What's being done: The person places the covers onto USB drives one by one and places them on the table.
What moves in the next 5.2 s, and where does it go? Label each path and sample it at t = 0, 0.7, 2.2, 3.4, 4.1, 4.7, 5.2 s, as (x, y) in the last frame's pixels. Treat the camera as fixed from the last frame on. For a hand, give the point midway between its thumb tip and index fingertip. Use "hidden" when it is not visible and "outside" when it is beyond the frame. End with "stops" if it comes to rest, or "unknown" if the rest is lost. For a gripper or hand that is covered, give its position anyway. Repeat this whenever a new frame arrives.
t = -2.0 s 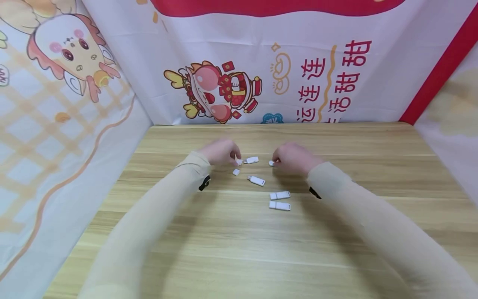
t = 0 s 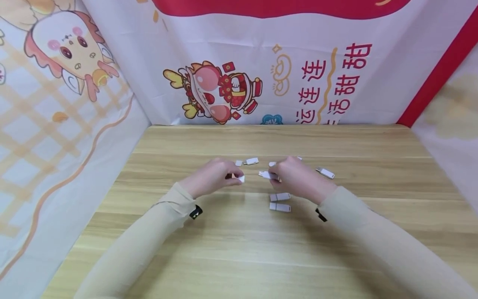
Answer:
rectangular white USB drive: (268, 175) (281, 198) (277, 220) (275, 221) (274, 224) (275, 231) (278, 223)
white USB cap: (241, 179) (249, 197) (261, 218) (265, 221) (265, 224) (267, 231) (270, 222)
left hand: (240, 182) (248, 201) (260, 220) (263, 223) (263, 225) (264, 234) (268, 227)
right hand: (269, 181) (280, 201) (278, 222) (277, 222) (277, 226) (277, 232) (278, 226)

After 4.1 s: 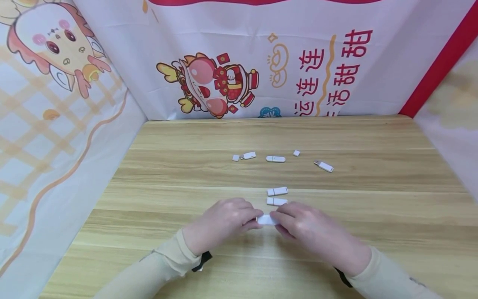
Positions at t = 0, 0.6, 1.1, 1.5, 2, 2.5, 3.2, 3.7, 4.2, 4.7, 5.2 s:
rectangular white USB drive: (270, 219) (271, 227) (275, 218) (276, 214) (276, 215) (275, 214) (279, 215) stops
white USB cap: (261, 219) (264, 227) (267, 217) (270, 213) stops
left hand: (258, 221) (260, 229) (265, 222) (266, 218) (266, 217) (266, 216) (275, 170) (289, 153) (297, 148) (295, 154) (293, 154)
right hand: (272, 221) (273, 227) (274, 221) (276, 218) (276, 217) (276, 216) (307, 179) (325, 167) stops

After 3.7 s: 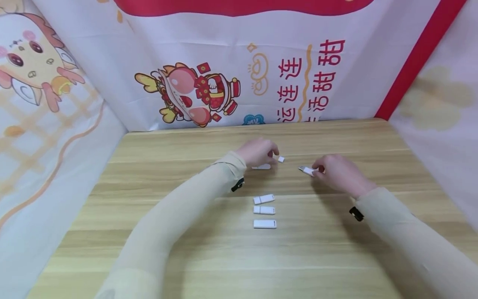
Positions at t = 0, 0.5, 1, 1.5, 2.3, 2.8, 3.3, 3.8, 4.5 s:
rectangular white USB drive: (308, 171) (307, 169) (307, 168) (308, 169) (298, 191) (287, 206) (278, 216) (267, 225) (262, 227)
white USB cap: (281, 159) (282, 159) (283, 158) (280, 158) (257, 187) (250, 203) (248, 215) (248, 221) (248, 225)
left hand: (273, 160) (281, 155) (280, 160) (277, 161) (257, 189) (250, 203) (248, 214) (248, 221) (249, 225)
right hand: (309, 172) (308, 170) (304, 171) (306, 173) (296, 194) (286, 207) (276, 217) (268, 225) (263, 227)

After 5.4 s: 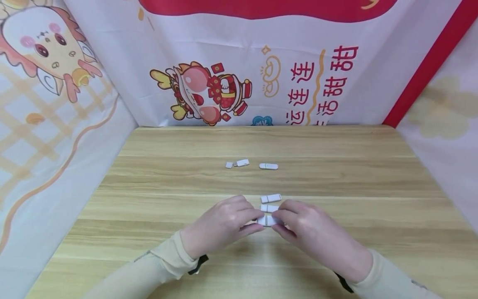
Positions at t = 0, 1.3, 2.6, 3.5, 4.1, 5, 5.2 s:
rectangular white USB drive: (273, 220) (272, 221) (275, 202) (272, 173) stops
white USB cap: (262, 220) (263, 222) (268, 202) (267, 173) stops
left hand: (261, 223) (262, 222) (267, 204) (264, 174) (263, 174) (229, 161) (227, 165)
right hand: (269, 222) (269, 222) (274, 204) (268, 175) (267, 174) (251, 161) (242, 162)

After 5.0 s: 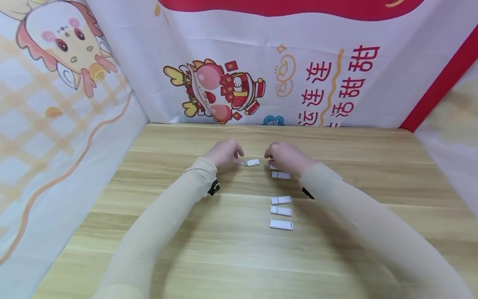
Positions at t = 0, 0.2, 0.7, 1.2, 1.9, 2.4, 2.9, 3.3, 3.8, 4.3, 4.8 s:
rectangular white USB drive: (252, 163) (252, 163) (250, 163) (251, 161) (280, 191) (294, 216) (292, 227) stops
white USB cap: (239, 164) (239, 164) (239, 166) (237, 161) (249, 189) (266, 214) (271, 223) (274, 226) (276, 227) (278, 225) (284, 226)
left hand: (239, 160) (237, 164) (238, 166) (235, 163) (247, 191) (264, 215) (271, 224) (273, 226) (274, 227) (277, 225) (281, 226)
right hand: (262, 162) (252, 162) (248, 164) (251, 165) (279, 195) (293, 218) (290, 228) (289, 229) (287, 228) stops

